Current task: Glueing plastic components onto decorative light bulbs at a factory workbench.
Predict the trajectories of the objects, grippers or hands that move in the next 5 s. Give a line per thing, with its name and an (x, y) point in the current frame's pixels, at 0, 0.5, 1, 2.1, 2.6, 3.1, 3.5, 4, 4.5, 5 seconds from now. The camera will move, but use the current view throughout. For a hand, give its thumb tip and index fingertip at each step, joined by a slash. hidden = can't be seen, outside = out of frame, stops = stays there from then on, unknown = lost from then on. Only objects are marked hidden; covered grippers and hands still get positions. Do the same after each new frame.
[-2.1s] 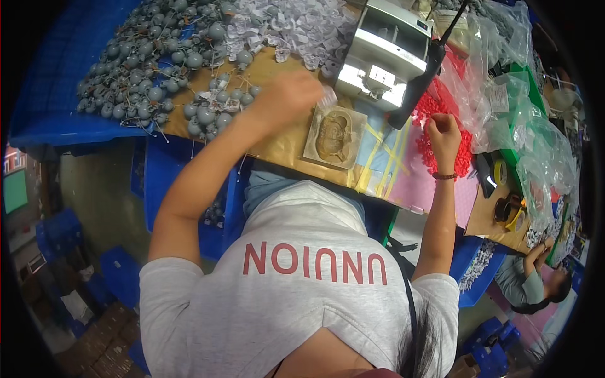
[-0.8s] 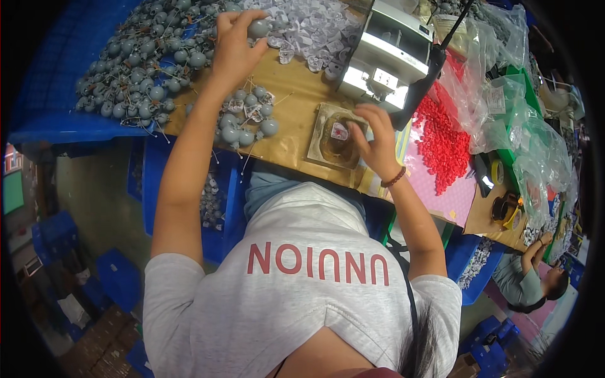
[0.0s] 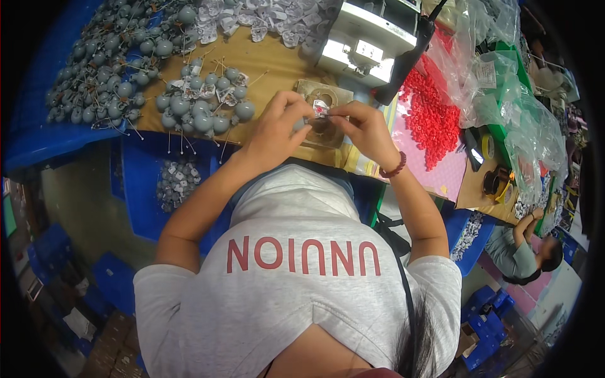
black electric screwdriver: (406, 59) (406, 59) (406, 59) (406, 59) (406, 59) (406, 59) (433, 64) (410, 18) (389, 57) (385, 75)
gray ball with wires: (299, 123) (299, 128) hidden (352, 100) (326, 99) (328, 98) hidden hidden hidden hidden
left hand: (306, 128)/(308, 115) (307, 134)/(307, 121) (305, 127)/(311, 112) (307, 127)/(322, 112) (309, 128)/(316, 116) (318, 115)/(325, 101) stops
right hand: (333, 120)/(331, 112) (331, 124)/(320, 111) (329, 128)/(322, 116) (353, 108)/(350, 95) (321, 109)/(338, 102) (381, 78)/(398, 66) (421, 57)/(431, 55) (368, 20)/(381, 18) (343, 63)/(349, 60) (333, 81)/(345, 68)

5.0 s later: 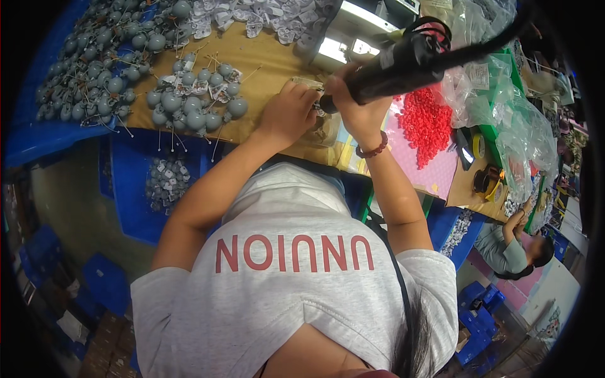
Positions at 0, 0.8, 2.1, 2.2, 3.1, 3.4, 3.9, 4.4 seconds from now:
black electric screwdriver: (383, 76) (380, 94) (421, 72) (416, 72) (402, 59) stops
gray ball with wires: hidden hidden (321, 98) (322, 99) (320, 100) (282, 86) hidden hidden
small white plastic plate: (319, 110) hidden (316, 110) (317, 111) (317, 110) (280, 99) hidden hidden
left hand: (312, 113)/(317, 98) (311, 113)/(316, 99) (313, 112)/(316, 94) (313, 113)/(317, 95) (311, 114)/(316, 96) (276, 103)/(273, 80) (236, 49)/(237, 34) (301, 71)/(290, 57)
right hand: (330, 80)/(342, 67) (325, 92)/(333, 87) (404, 65)/(411, 65) (409, 74)/(416, 71) (323, 76)/(323, 72) (360, 92)/(355, 85) (406, 97)/(405, 88) (402, 91)/(404, 90)

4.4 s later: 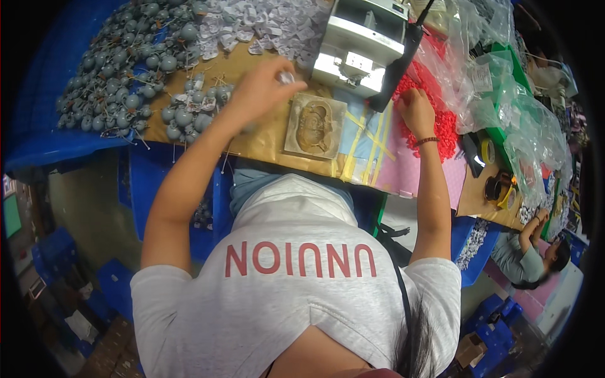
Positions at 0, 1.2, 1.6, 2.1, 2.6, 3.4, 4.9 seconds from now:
gray ball with wires: hidden (183, 34) (183, 26) (199, 15) outside (290, 133) (340, 107)
small white plastic plate: (285, 77) (312, 121) stops
tiny red plastic piece: (401, 95) (415, 90) (321, 117) (318, 121) (315, 124) (314, 122) hidden
left hand: (299, 86)/(289, 74) (254, 75)/(250, 55) (191, 31)/(182, 17) outside (217, 8)/(226, 6) (298, 147)/(299, 123) (300, 137)/(315, 122)
right hand: (403, 99)/(405, 98) (412, 100)/(414, 94) (329, 125)/(327, 120) (320, 132)/(317, 123) (320, 128)/(321, 111) (332, 128)/(327, 120) (339, 118)/(343, 101)

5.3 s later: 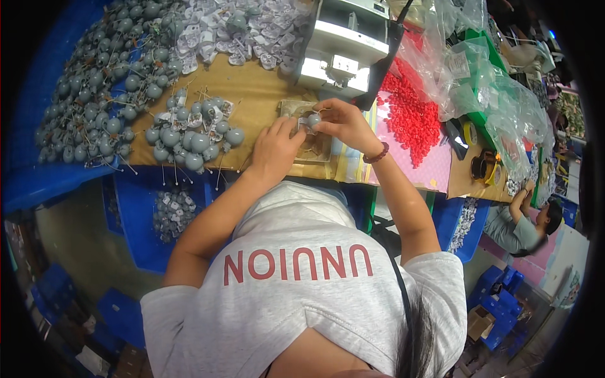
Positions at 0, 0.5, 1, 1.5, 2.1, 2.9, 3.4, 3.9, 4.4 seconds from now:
black electric screwdriver: (382, 64) (382, 64) (382, 64) (405, 35) (364, 71) (369, 117) (358, 94) (384, 61) (381, 58)
left hand: (295, 143)/(302, 130) (302, 135)/(307, 117) stops
right hand: (316, 127)/(315, 111) (312, 125)/(313, 100) (378, 63)/(382, 58) (367, 26)/(388, 12) (322, 82)/(329, 68) (315, 121)/(316, 121) (315, 111)/(321, 102) (373, 91)/(381, 81) (308, 98)/(308, 95)

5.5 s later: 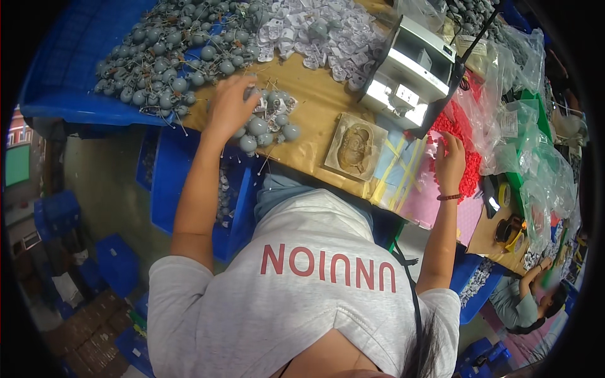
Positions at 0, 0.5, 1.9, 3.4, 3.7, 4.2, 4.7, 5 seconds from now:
gray ball with wires: (318, 29) (318, 29) (318, 29) (318, 29) (318, 29) (322, 37) (340, 137) (336, 156)
small white plastic plate: hidden (322, 60) (357, 140) stops
tiny red plastic piece: hidden (437, 139) hidden (356, 142) (358, 142) (360, 144) hidden hidden
left hand: (255, 96)/(253, 81) (312, 68)/(319, 60) (352, 149)/(357, 139) (351, 148)/(348, 141) (312, 49)/(304, 39) (326, 21)/(324, 23) (358, 139)/(358, 136) (344, 164)/(344, 145)
right hand: (441, 143)/(444, 134) (441, 143)/(441, 139) (362, 155)/(361, 144) (360, 155)/(361, 143) (362, 157)/(358, 147) (366, 149)/(372, 129) (377, 144)/(375, 136) (366, 152)/(359, 143)

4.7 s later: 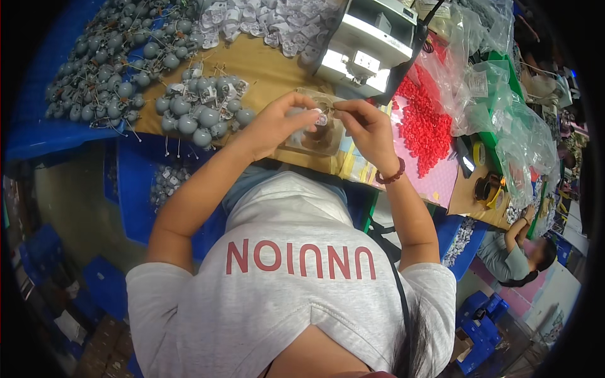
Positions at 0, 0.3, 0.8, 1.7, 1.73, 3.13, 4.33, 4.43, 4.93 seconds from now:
black electric screwdriver: (404, 62) (404, 62) (404, 62) (404, 62) (404, 62) (404, 62) (404, 62) (403, 64) (436, 52)
gray ball with wires: (296, 114) (296, 135) (301, 133) (297, 105) (297, 106) (342, 103) (322, 109) stops
left hand: (316, 114)/(316, 111) (306, 142)/(302, 122) (305, 141)/(308, 123) (302, 113)/(304, 96) (302, 114)/(304, 97) (308, 133)/(315, 122) (315, 123)/(321, 105) stops
right hand: (337, 116)/(334, 107) (327, 126)/(318, 117) (331, 134)/(319, 119) (330, 132)/(316, 118) (329, 133)/(316, 119) (337, 115)/(339, 108) (402, 67)/(417, 62) (400, 63)/(406, 59) (407, 33)/(418, 31)

